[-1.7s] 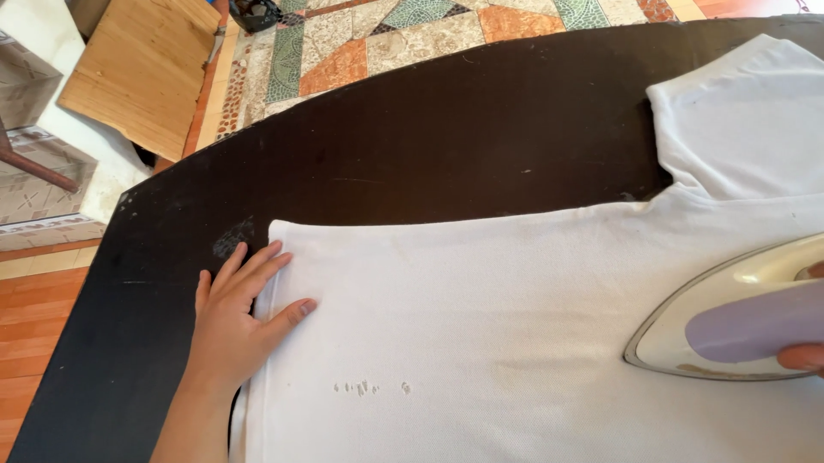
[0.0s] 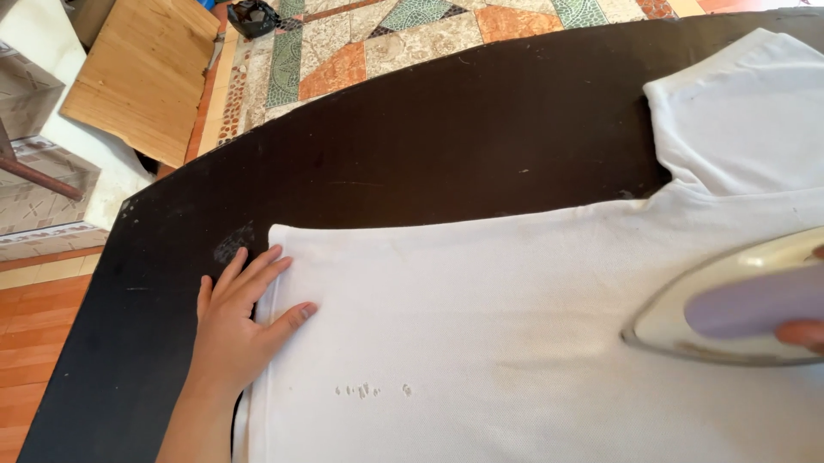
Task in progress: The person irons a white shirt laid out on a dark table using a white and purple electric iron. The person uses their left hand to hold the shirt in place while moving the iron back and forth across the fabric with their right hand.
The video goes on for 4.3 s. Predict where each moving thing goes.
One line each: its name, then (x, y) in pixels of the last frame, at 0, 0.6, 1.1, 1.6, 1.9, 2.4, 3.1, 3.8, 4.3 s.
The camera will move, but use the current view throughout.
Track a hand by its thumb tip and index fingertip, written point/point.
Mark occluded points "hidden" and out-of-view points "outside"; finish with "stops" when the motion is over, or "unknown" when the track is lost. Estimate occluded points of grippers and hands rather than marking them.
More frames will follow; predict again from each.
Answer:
white and purple electric iron: hidden hidden hidden (697, 344) (578, 303) (608, 282) (611, 267) (622, 271) (612, 262)

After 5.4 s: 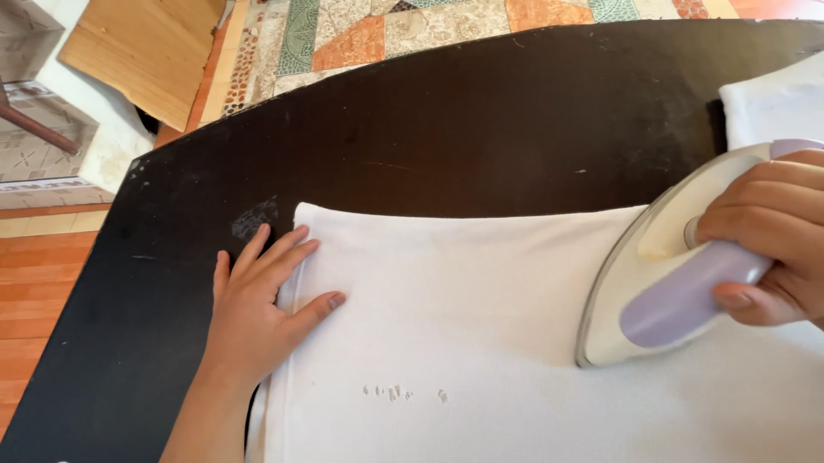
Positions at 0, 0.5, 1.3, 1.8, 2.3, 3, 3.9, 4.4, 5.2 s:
white and purple electric iron: (689, 260) (698, 266) (670, 263) (670, 256) (683, 263) (677, 258) (677, 253) (664, 251) (694, 260)
right hand: (724, 300)/(699, 230) (744, 303)/(708, 237) (693, 265)/(702, 251) (686, 256)/(687, 228) (720, 270)/(691, 234) (702, 260)/(691, 227) (702, 258)/(692, 221) (690, 240)/(692, 211) (729, 272)/(704, 232)

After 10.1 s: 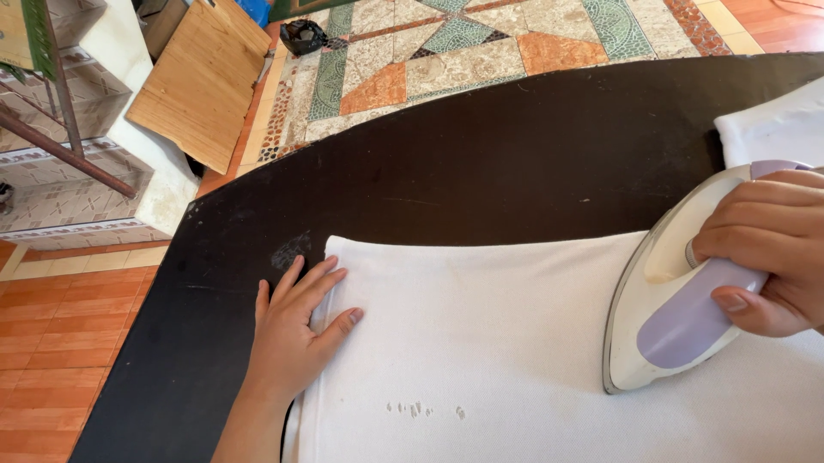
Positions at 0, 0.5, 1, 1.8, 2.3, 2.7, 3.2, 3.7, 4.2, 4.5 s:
white and purple electric iron: (694, 279) (686, 278) (654, 270) (656, 270) (656, 271) (654, 270) (655, 270) (658, 272) (701, 284) (693, 281)
right hand: (720, 294)/(696, 253) (711, 280)/(693, 246) (665, 248)/(688, 237) (667, 249)/(690, 236) (667, 250)/(688, 236) (665, 249)/(686, 235) (668, 248)/(684, 236) (662, 255)/(683, 235) (724, 325)/(702, 260) (712, 318)/(698, 254)

